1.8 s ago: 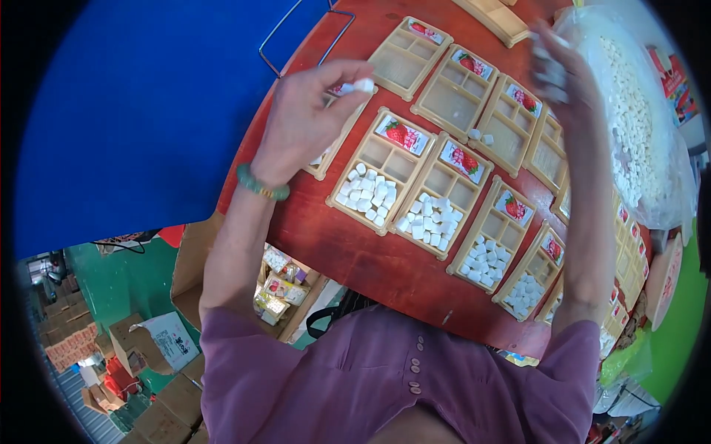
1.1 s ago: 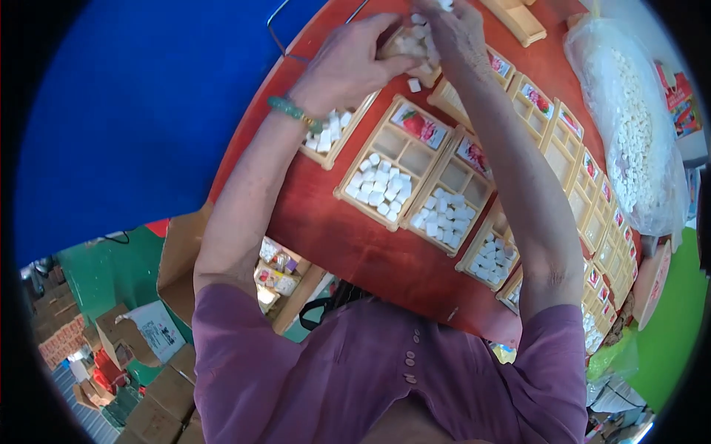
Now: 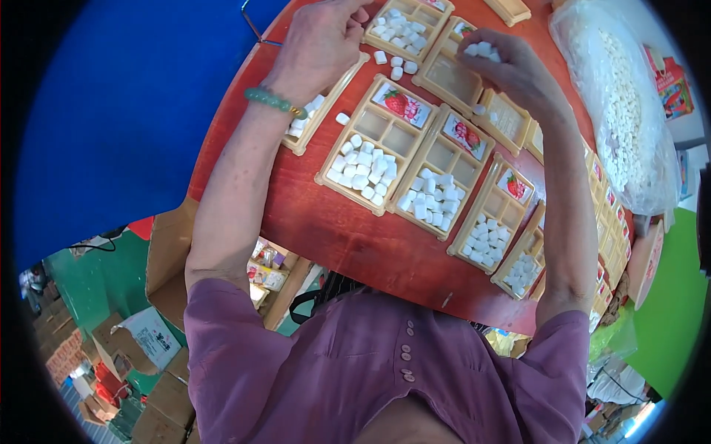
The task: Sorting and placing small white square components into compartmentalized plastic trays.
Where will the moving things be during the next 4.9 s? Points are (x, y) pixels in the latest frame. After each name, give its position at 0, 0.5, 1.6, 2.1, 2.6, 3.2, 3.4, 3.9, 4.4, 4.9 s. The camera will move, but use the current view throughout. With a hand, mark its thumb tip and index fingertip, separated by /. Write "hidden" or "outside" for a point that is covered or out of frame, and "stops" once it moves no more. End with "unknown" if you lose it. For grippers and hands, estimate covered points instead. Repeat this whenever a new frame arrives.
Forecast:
handful of white cubes: (481, 51) (453, 69) stops
left hand: (359, 25)/outside (382, 58)/(387, 45) (457, 65)/(460, 51) (318, 127)/(364, 96) (312, 136)/(350, 118) (330, 138)/(356, 122) (329, 134)/(356, 106) (317, 139)/(338, 110) (316, 127)/(326, 115) (419, 56)/(421, 50)
right hand: (457, 54)/(461, 53) (460, 74)/(453, 45) (474, 77)/(477, 67) (484, 111)/(490, 106) (490, 114)/(493, 104) (499, 117)/(500, 109) (498, 122)/(500, 116) (487, 100)/(491, 93) (482, 87)/(487, 82) (532, 96)/(534, 95)

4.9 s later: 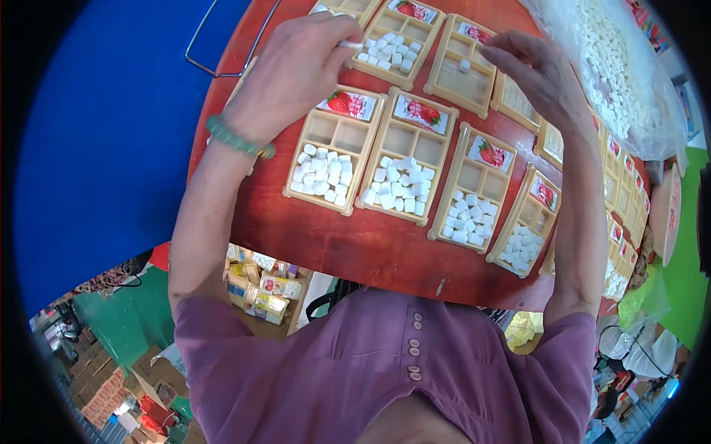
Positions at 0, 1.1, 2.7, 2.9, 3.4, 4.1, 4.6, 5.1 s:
handful of white cubes: hidden hidden (411, 0) (401, 7) outside (492, 37) (458, 64) (459, 67)
left hand: (350, 48)/(352, 42) (289, 122)/(293, 89) (321, 237)/(318, 218) (322, 240)/(320, 219) (320, 236)/(322, 218) (372, 84)/(334, 65) (378, 78)/(354, 64) (377, 72)/(373, 66)
right hand: (486, 52)/(492, 51) (588, 57)/(600, 64) outside outside/(377, 3) outside (470, 25)/(466, 42) (450, 67)/(450, 53) (457, 76)/(451, 52)

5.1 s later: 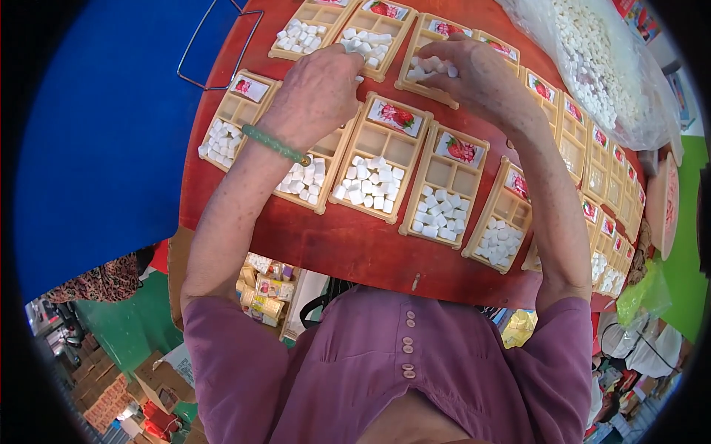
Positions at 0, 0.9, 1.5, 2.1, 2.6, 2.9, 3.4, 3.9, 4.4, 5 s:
handful of white cubes: (431, 69) (431, 77) (435, 70) (466, 50) (438, 71) (433, 74) (431, 81) stops
left hand: (352, 79)/(349, 74) (353, 80)/(354, 76) (360, 74)/(357, 73) (463, 30)/(453, 19) (418, 94)/(433, 49) (414, 96)/(423, 54) (407, 85)/(407, 86) (401, 89)/(405, 85) (410, 85)/(407, 81) (400, 85)/(404, 84)
right hand: (429, 78)/(424, 55) (426, 83)/(426, 73) (416, 73)/(427, 74) (457, 9)/(440, 27) (421, 73)/(420, 59) (426, 69)/(422, 57) (429, 72)/(428, 71) (440, 75)/(438, 77) (430, 87)/(434, 88) (439, 92)/(434, 85)

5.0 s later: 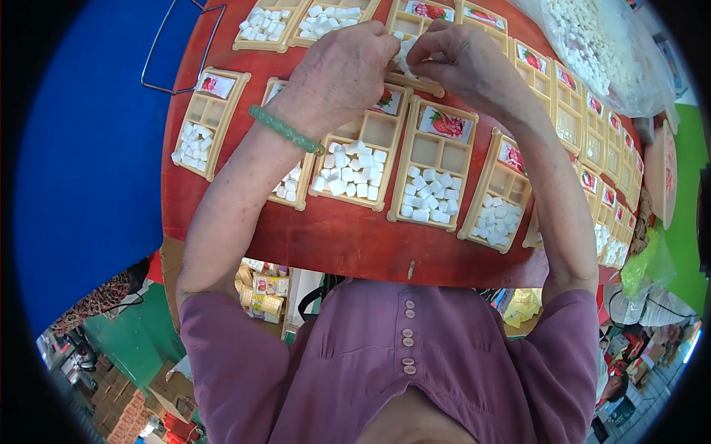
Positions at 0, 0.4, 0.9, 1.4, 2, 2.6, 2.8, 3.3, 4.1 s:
left hand: (376, 61)/(380, 59) (402, 109)/(409, 89) (450, 211)/(456, 198) (448, 220)/(465, 201) (453, 227)/(466, 214) (453, 230)/(465, 217) (450, 230)/(463, 217) (443, 229)/(464, 211) (454, 235)/(460, 220)
right hand: (419, 66)/(413, 58) (421, 63)/(420, 55) (415, 76)/(408, 67) (422, 56)/(414, 51) (474, 54)/(472, 49) (418, 46)/(417, 36) (436, 44)/(433, 33) (493, 114)/(492, 102) (346, 62)/(341, 8)

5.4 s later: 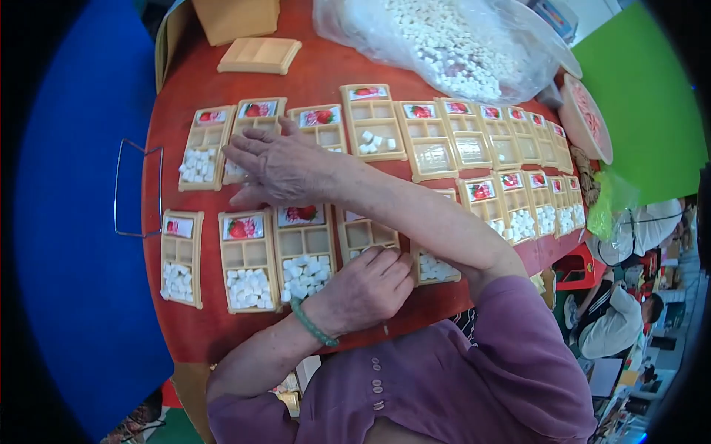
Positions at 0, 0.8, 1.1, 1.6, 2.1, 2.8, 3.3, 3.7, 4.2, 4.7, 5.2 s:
handful of white cubes: hidden hidden hidden hidden hidden hidden (459, 38) (462, 58) (379, 127) (374, 122) (374, 128)
clear plastic bag of white cubes: (442, 42) (442, 42) (440, 40) (428, 23) (441, 37) (455, 54) stops
right hand: (236, 204)/(234, 148) (457, 59)/(467, 60) (460, 89)/(464, 85) (466, 36)/(467, 35) (457, 104)/(462, 103) (414, 37)/(439, 34) (446, 34)/(452, 33) (456, 33)/(451, 38) (367, 135)/(371, 122) (368, 133)/(367, 112) (385, 110)/(386, 110)

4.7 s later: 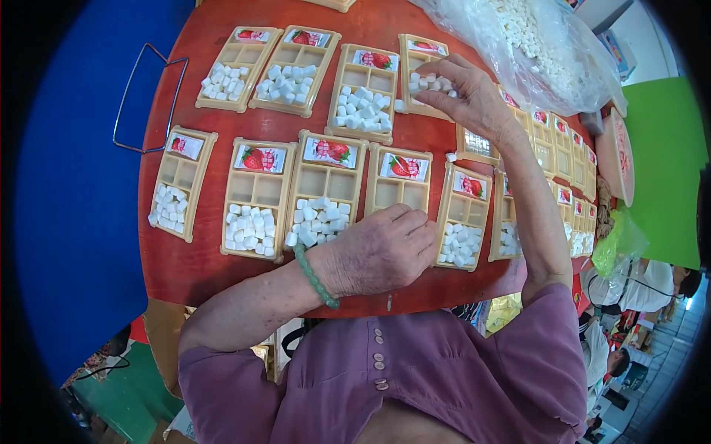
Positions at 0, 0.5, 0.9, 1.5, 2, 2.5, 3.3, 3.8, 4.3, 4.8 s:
right hand: (419, 95)/(423, 74) (442, 77)/(441, 78) (466, 86)/(460, 92) (467, 134)/(466, 123) (460, 167)/(449, 151) (485, 133)/(483, 120) (437, 163)/(431, 151) (436, 164)/(431, 150) (434, 156)/(432, 145) (409, 112)/(409, 99)

